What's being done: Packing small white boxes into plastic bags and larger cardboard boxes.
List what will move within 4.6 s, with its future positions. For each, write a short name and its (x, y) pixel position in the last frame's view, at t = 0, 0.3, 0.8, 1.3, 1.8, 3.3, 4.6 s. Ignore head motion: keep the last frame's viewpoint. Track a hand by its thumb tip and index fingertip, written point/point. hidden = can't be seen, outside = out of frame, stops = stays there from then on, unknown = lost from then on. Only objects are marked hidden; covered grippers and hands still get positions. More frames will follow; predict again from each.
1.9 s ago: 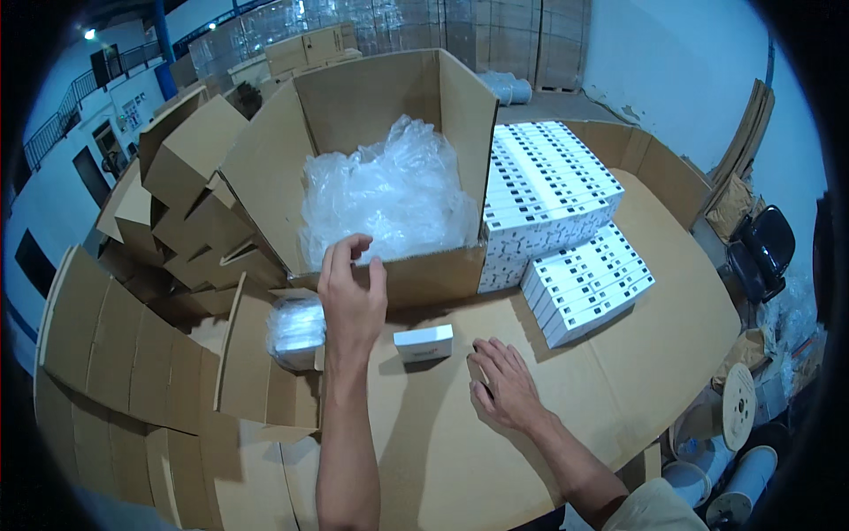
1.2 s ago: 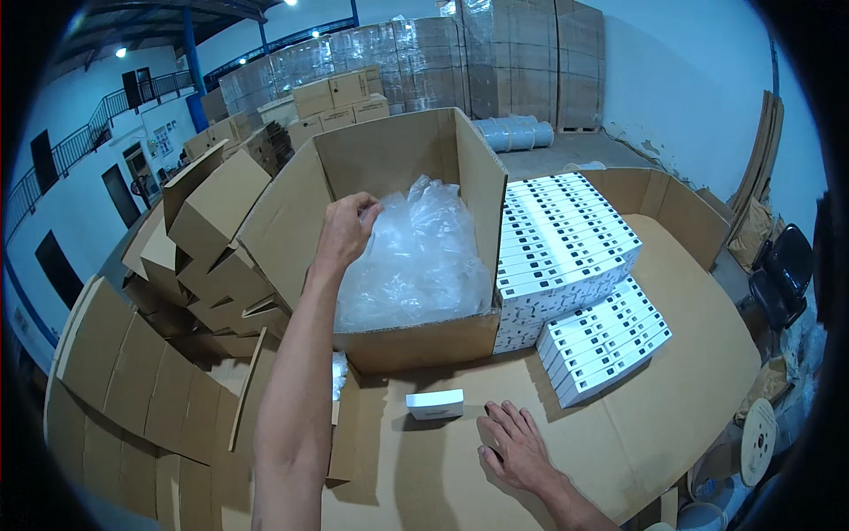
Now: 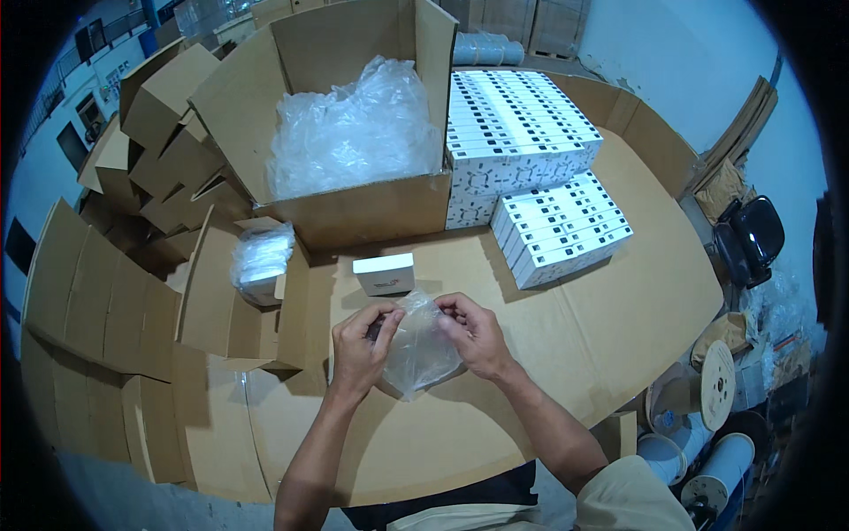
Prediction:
clear plastic bag: (419, 345) (412, 344) (415, 333) (409, 327) (412, 329) (406, 338) (402, 343)
left hand: (400, 314)/(395, 312) (397, 316)/(385, 304) (388, 318)/(376, 312) (377, 313)/(376, 311) (383, 318)/(383, 323) (369, 315)/(381, 330) (376, 315)/(379, 326)
right hand: (442, 314)/(434, 308) (432, 314)/(437, 319) (444, 303)/(444, 314) (449, 303)/(449, 315) (452, 299)/(447, 313) (447, 300)/(442, 317) (416, 305)/(417, 292)

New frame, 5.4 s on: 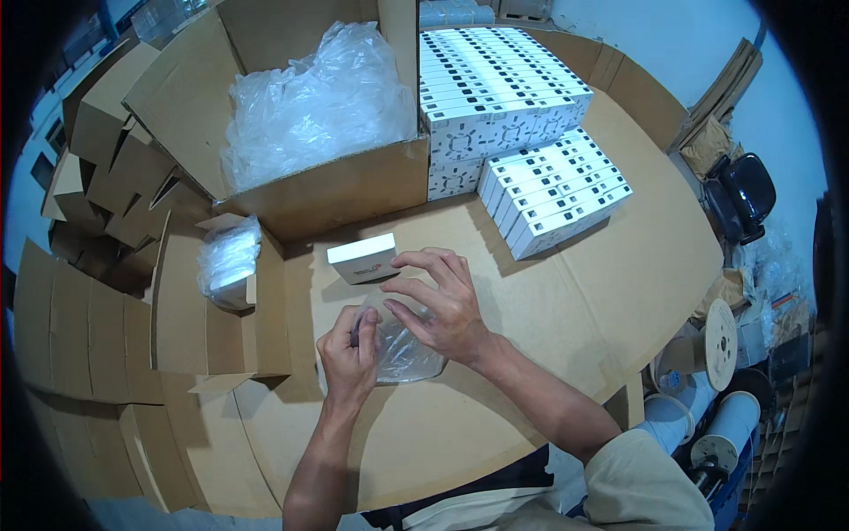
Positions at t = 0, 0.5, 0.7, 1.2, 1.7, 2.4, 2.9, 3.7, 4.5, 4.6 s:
small white box with red logo: (363, 259) (363, 259) (363, 259) (363, 259) (363, 259) (363, 259) (370, 259) (400, 220) (383, 243) (382, 246)
clear plastic bag: (401, 342) (403, 345) (404, 346) (402, 347) (397, 341) (378, 316) (372, 311) (384, 317) (377, 319) (376, 320)
left hand: (370, 311)/(374, 320) (396, 322)/(380, 324) (397, 322)/(380, 323) (394, 327)/(372, 312) (408, 335)/(379, 306) (398, 333)/(369, 300) (389, 325)/(355, 296) (393, 330)/(365, 300) (388, 330)/(359, 300) (385, 328)/(355, 299)
right hand: (396, 305)/(391, 289) (401, 301)/(402, 294) (402, 300)/(404, 293) (402, 320)/(406, 307) (385, 321)/(382, 306) (383, 290)/(379, 269) (399, 261)/(392, 225) (426, 242)/(441, 217) (419, 249)/(434, 236) (417, 252)/(432, 238)

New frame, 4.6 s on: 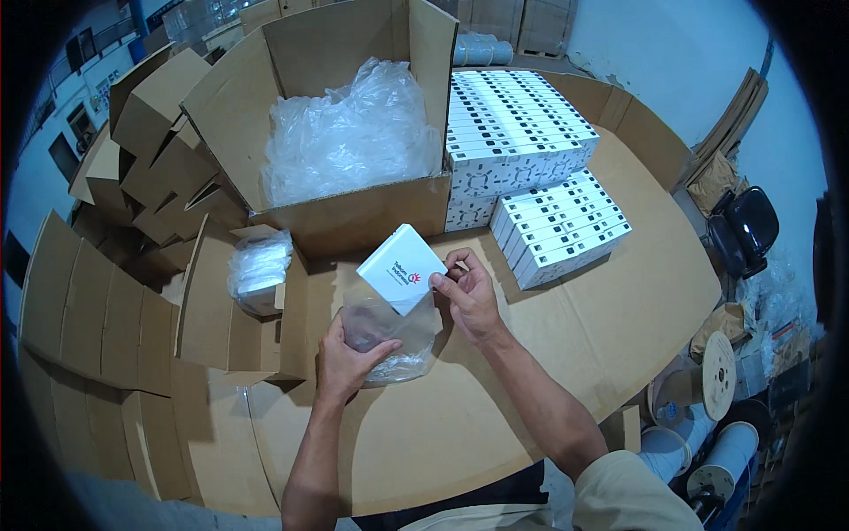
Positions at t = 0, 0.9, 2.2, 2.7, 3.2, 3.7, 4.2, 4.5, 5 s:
small white box with red logo: (402, 269) (396, 293) (383, 297) (392, 322) (393, 329) (390, 316) (390, 321) stops
clear plastic bag: (391, 336) (391, 340) (391, 325) (395, 327) (393, 323) (389, 311) (389, 316) stops
left hand: (399, 343)/(373, 316) (397, 335)/(368, 314) (374, 301)/(366, 299) (358, 301)/(366, 299) (349, 307)/(360, 297) (365, 311)/(347, 283) (380, 318)/(377, 301) (371, 315)/(377, 308) (366, 312)/(357, 321)
right hand: (434, 276)/(447, 265) (423, 286)/(435, 272) (404, 299)/(398, 286) (416, 281)/(401, 279) (426, 276)/(407, 274) (423, 283)/(411, 258) (408, 314)/(400, 293) (414, 310)/(406, 300) (413, 300)/(421, 299)

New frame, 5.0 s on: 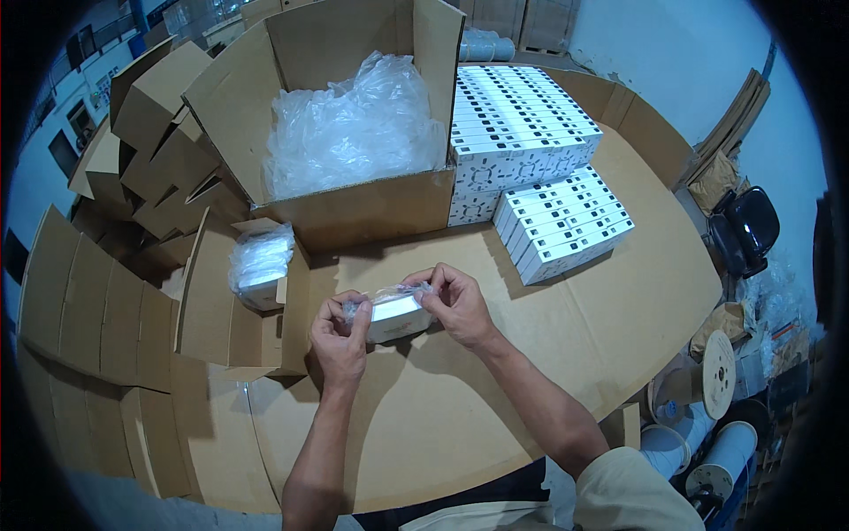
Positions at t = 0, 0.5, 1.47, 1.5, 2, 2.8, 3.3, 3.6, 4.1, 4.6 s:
small white box with red logo: (395, 319) (393, 315) (397, 318) (397, 318) (403, 315) (405, 318) (324, 267) (248, 284) (261, 287) (266, 296)
clear plastic bag: (393, 313) (389, 310) (393, 314) (393, 314) (403, 312) (404, 318) (321, 268) (246, 285) (258, 287) (263, 294)
left hand: (368, 307)/(359, 316) (363, 299)/(347, 293) (363, 307)/(343, 297) (360, 308)/(341, 299) (395, 322)/(395, 308) (403, 324)/(391, 302) (374, 398)/(344, 358) (374, 393)/(358, 364) stops
right hand: (416, 295)/(423, 293) (418, 324)/(407, 313) (413, 317)/(404, 293) (414, 316)/(404, 293) (414, 316)/(404, 294) (429, 318)/(420, 297) (364, 278)/(361, 257) (292, 286)/(284, 262) (298, 287)/(287, 264) (290, 291)/(286, 275)

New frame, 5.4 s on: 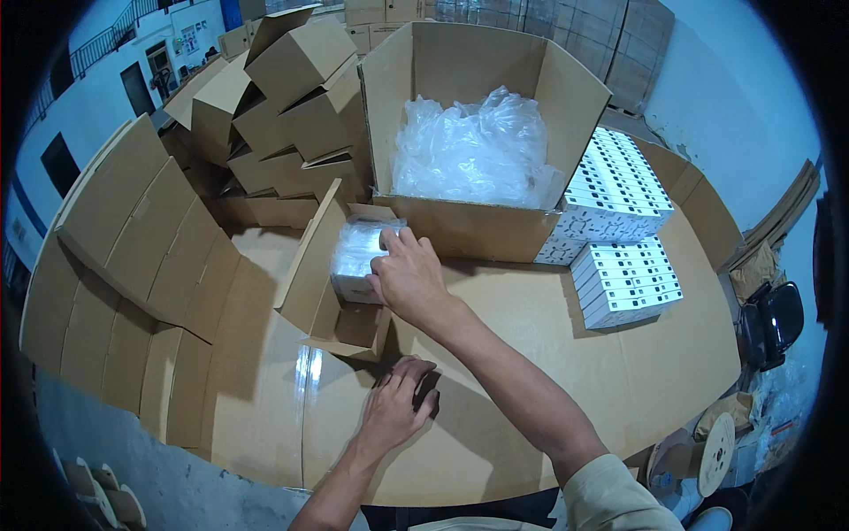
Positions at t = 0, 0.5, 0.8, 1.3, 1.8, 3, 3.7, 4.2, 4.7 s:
small white box with red logo: (610, 316) (610, 316) (610, 316) (612, 318) (611, 320) (543, 317) (486, 279) (488, 295) (487, 296)
left hand: (434, 395)/(428, 366) (434, 390)/(438, 366) (444, 352)/(450, 328) (450, 317)/(453, 294) (450, 317)/(453, 295) (471, 321)/(478, 314) (459, 302)/(453, 277) (459, 311)/(456, 282) (458, 315)/(456, 283)
right hand: (373, 280)/(383, 272) (443, 316)/(447, 259) (515, 334)/(527, 284) (606, 338)/(622, 304) (611, 340)/(617, 319) (550, 333)/(545, 306) (504, 309)/(508, 288) (507, 314)/(512, 290) (507, 316)/(511, 294)

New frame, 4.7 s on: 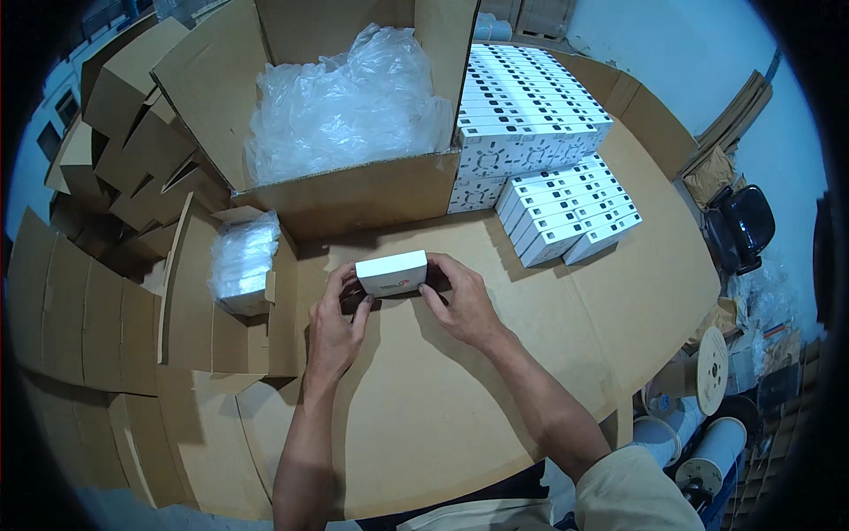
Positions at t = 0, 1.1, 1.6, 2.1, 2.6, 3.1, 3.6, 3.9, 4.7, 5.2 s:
clear plastic bag: hidden hidden (362, 60) (329, 167) (398, 316) (415, 311) (409, 321) (393, 339) (409, 343) (418, 359)
left hand: (369, 300)/(356, 264) (377, 61)/(342, 70) (345, 43)/(335, 53) (271, 128)/(278, 140) (357, 305)/(374, 292) (418, 334)/(414, 316) (389, 316)/(395, 309) (352, 310)/(362, 310) (412, 329)/(398, 323) (413, 336)/(406, 322)
right hand: (426, 286)/(425, 259) (440, 326)/(441, 288) (438, 325)/(438, 288) (446, 301)/(442, 282) (428, 315)/(432, 318) (444, 302)/(439, 309) (451, 301)/(449, 308) (426, 322)/(430, 322) (465, 292)/(455, 287) (433, 361)/(417, 341)

